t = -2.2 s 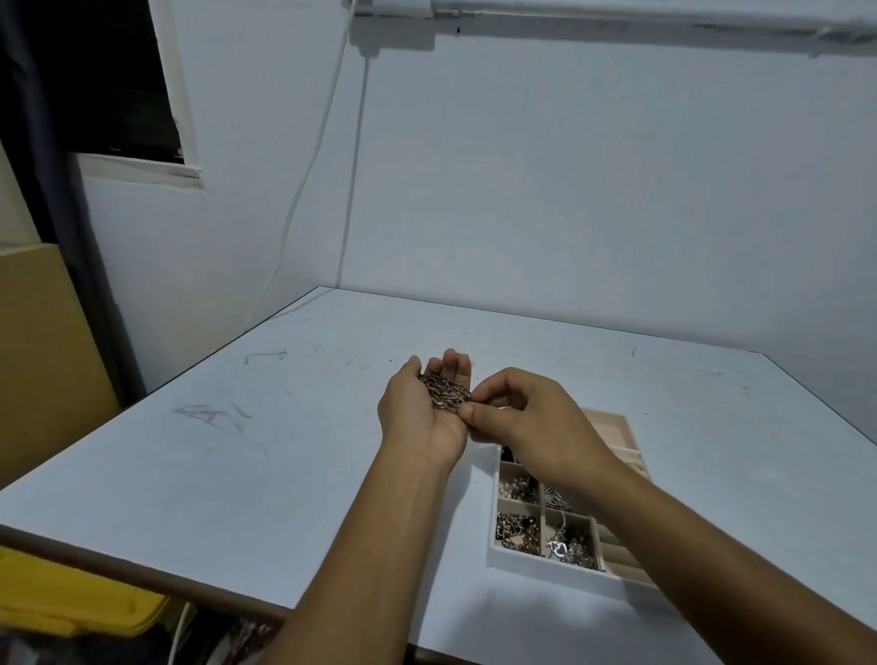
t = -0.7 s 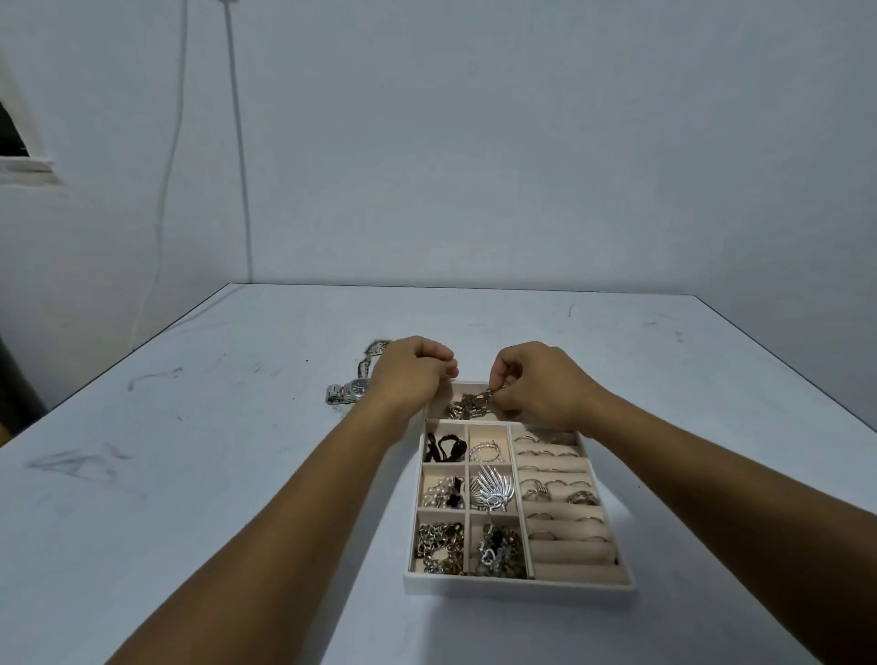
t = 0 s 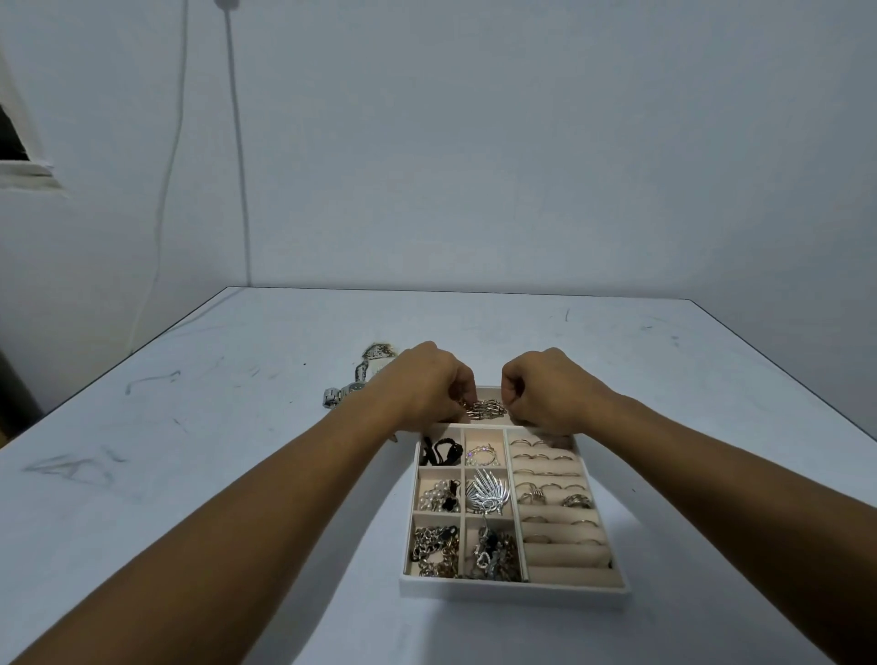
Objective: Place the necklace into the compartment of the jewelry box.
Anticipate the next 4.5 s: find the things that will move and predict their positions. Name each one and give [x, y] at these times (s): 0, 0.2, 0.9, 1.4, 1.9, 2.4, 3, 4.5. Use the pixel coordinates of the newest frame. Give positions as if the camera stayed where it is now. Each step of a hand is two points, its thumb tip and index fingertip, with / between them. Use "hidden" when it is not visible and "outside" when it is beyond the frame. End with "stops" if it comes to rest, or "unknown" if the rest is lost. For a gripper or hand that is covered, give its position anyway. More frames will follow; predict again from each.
left hand: [468, 413]/[473, 400] [451, 401]/[464, 389] [449, 407]/[445, 400] [449, 389]/[431, 385] [450, 383]/[446, 378] [467, 403]/[460, 394] [447, 398]/[447, 387] [425, 474]/[421, 463]
right hand: [522, 398]/[513, 408] [505, 406]/[502, 404] [514, 406]/[507, 408] [534, 398]/[510, 402] [523, 395]/[511, 400] [486, 405]/[494, 410] [509, 396]/[492, 404] [358, 388]/[357, 383]

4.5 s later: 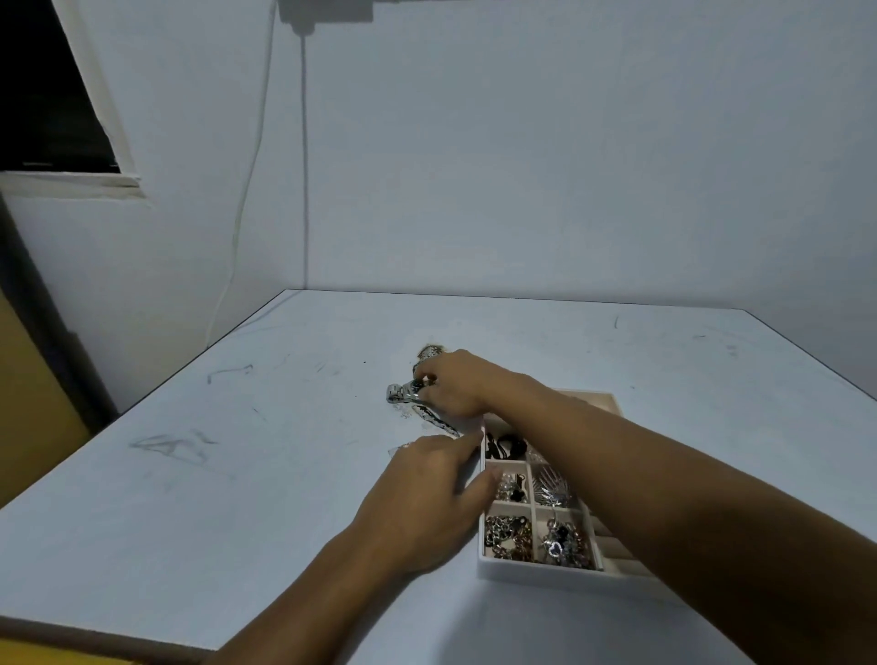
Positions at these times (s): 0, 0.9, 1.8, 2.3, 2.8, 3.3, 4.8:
silver wristwatch: [408, 392] [456, 386] [535, 409] [531, 411] [537, 412] [539, 413] [548, 414]
left hand: [497, 465]/[488, 457] [440, 397]/[439, 385] [522, 402]/[511, 411] [511, 409]/[494, 409] [519, 410]/[503, 418] [517, 409]/[504, 417] [499, 448]/[510, 427]
right hand: [421, 385]/[417, 380] [451, 388]/[457, 387] [534, 404]/[539, 408] [548, 413]/[538, 404] [563, 414]/[546, 414] [563, 416]/[553, 414] [647, 471]/[632, 455]

